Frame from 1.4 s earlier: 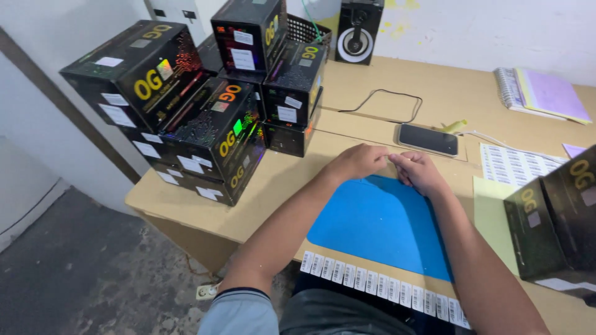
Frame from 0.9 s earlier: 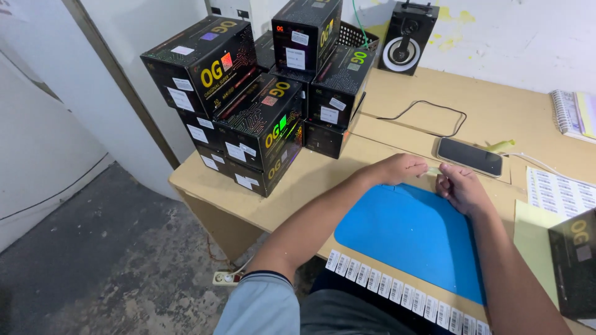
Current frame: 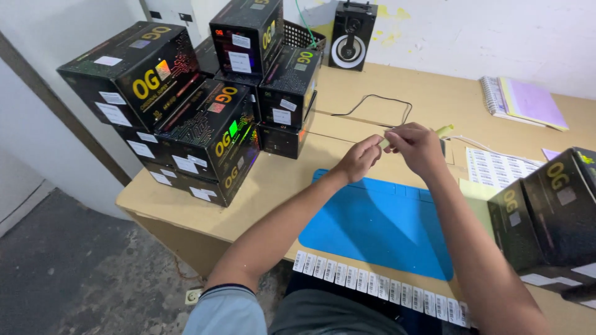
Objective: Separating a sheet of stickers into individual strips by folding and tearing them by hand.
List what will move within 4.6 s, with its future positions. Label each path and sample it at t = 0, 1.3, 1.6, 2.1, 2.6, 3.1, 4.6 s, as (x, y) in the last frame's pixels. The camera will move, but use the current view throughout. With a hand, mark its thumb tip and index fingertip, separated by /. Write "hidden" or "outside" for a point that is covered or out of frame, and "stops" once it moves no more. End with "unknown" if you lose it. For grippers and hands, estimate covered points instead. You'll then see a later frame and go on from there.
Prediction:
small yellowish sticker strip: (384, 143) (410, 180) (419, 182) (424, 139) (433, 132) hidden hidden
left hand: (379, 147)/(381, 157) (414, 182)/(414, 179) (418, 180)/(420, 182) (420, 136)/(426, 134) (423, 130)/(425, 135) (432, 130)/(431, 135) (325, 258)/(327, 256)
right hand: (388, 135)/(387, 131) (414, 184)/(412, 182) (422, 180)/(419, 187) (440, 220)/(436, 217) (484, 286)/(464, 279) (469, 294)/(454, 284) (433, 319)/(430, 307)

